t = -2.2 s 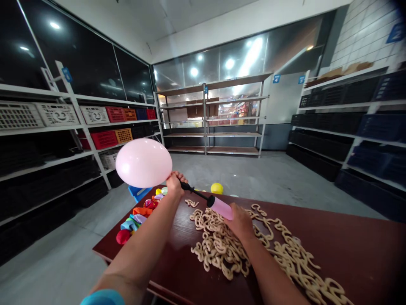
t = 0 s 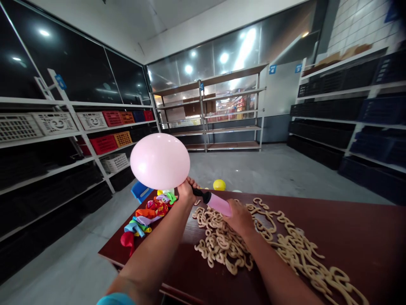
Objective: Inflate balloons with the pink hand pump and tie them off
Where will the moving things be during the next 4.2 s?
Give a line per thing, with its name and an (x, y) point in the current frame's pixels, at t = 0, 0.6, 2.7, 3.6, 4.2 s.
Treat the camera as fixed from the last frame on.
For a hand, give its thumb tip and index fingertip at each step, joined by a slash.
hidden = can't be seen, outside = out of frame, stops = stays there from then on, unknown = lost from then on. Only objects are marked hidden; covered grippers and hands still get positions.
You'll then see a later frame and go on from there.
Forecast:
light pink balloon: (160, 161) (143, 168) (238, 182) (188, 162) (181, 170)
pink hand pump: (218, 204) (216, 206) (256, 235) stops
left hand: (190, 178)/(187, 182) (184, 180)/(180, 183) (220, 219)/(218, 225) (190, 195)/(189, 198) (184, 194)/(185, 197)

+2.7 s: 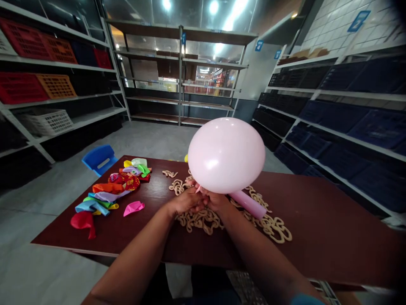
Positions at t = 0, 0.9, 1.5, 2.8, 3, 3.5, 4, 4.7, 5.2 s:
light pink balloon: (226, 155) (170, 129) (160, 138) (177, 145) (183, 153) (181, 150) (211, 152) (192, 158) (185, 159)
left hand: (204, 191)/(201, 197) (170, 168)/(170, 171) (163, 166)/(164, 169) unknown

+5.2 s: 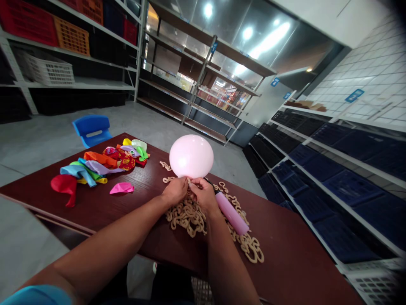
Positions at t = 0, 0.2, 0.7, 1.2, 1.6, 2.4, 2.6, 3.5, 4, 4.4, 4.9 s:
light pink balloon: (191, 157) (193, 156) (199, 151) (196, 152) (193, 154) (196, 153) (195, 152) (187, 158) (190, 157) (211, 149) (209, 143)
left hand: (189, 180)/(190, 185) (191, 180)/(192, 185) (190, 177)/(191, 182) (189, 179)/(190, 184) (187, 180)/(187, 186) (189, 178)/(191, 182) (189, 179)/(191, 183) (199, 186)/(194, 194) (200, 186)/(195, 195) (201, 172)/(201, 176) (208, 165)/(198, 167)
right hand: (190, 183)/(191, 185) (192, 181)/(192, 184) (193, 183)/(192, 182) (194, 181)/(193, 179) (194, 183)/(190, 182) (195, 180)/(193, 180) (195, 179)/(194, 179) (204, 178)/(202, 179) (205, 178)/(203, 179) (203, 179)/(201, 176) (197, 182)/(197, 178)

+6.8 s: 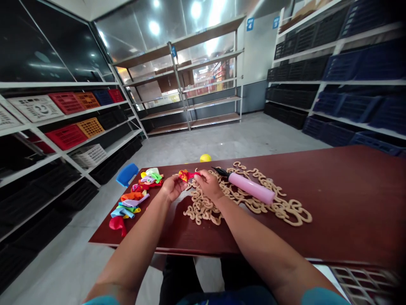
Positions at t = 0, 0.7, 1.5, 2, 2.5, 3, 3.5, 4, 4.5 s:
pink hand pump: (247, 186) (247, 186) (236, 182) (217, 191) (213, 189) (202, 184) (195, 183) (195, 182) (199, 174)
red balloon with gold print: (186, 175) (189, 171) (179, 177) (174, 178) (169, 179) (167, 181) (158, 190) (156, 182) (134, 153)
left hand: (181, 177)/(183, 176) (183, 170)/(200, 170) (176, 173)/(180, 169) (174, 174)/(176, 170) (175, 173)/(176, 170) (175, 173)/(173, 170) (165, 172)/(167, 172) (158, 168)/(167, 171) (146, 141)/(151, 148)
right hand: (196, 177)/(195, 178) (196, 177)/(192, 173) (237, 183)/(244, 177) (227, 199)/(224, 185) (222, 196)/(219, 183) (210, 189)/(209, 177) (201, 188)/(200, 176) (202, 190)/(199, 173) (208, 183)/(209, 176)

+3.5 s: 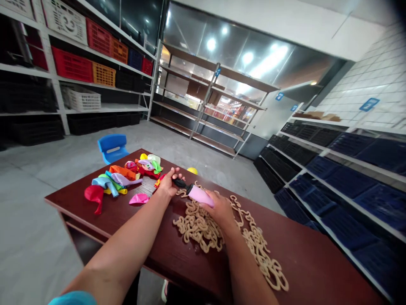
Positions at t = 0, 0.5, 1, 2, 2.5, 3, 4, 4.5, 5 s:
pink hand pump: (200, 196) (202, 195) (210, 190) (205, 190) (210, 191) (214, 187) stops
red balloon with gold print: (159, 181) (166, 173) (168, 135) (167, 128) (169, 129) (186, 122) (189, 112) (196, 124) (179, 111)
left hand: (175, 168)/(178, 169) (174, 161)/(181, 169) (183, 131)/(185, 140) (182, 133)/(182, 143) (187, 136)/(184, 148) (202, 131)/(197, 143) (203, 127)/(199, 136) (212, 139)/(206, 150) (202, 127)/(197, 138)
right hand: (203, 203)/(206, 191) (202, 206)/(208, 188) (211, 203)/(215, 196) (207, 200)/(210, 191) (212, 201)/(215, 191) (213, 198)/(218, 191) stops

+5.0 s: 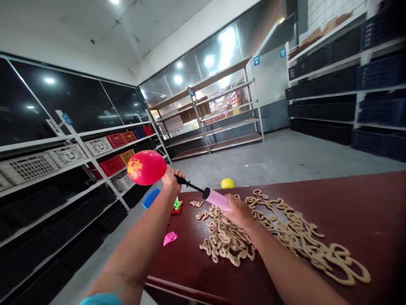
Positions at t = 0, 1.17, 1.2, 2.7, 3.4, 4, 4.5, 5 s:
red balloon with gold print: (147, 168) (136, 161) (135, 161) (164, 176) (153, 171) (138, 168) (163, 176) (138, 171)
left hand: (170, 163)/(171, 174) (164, 161)/(164, 169) (164, 160)/(164, 169) (188, 174)/(190, 184) (179, 170)/(179, 178) (167, 166)/(166, 174) (186, 175)/(187, 185) (167, 168)/(165, 176)

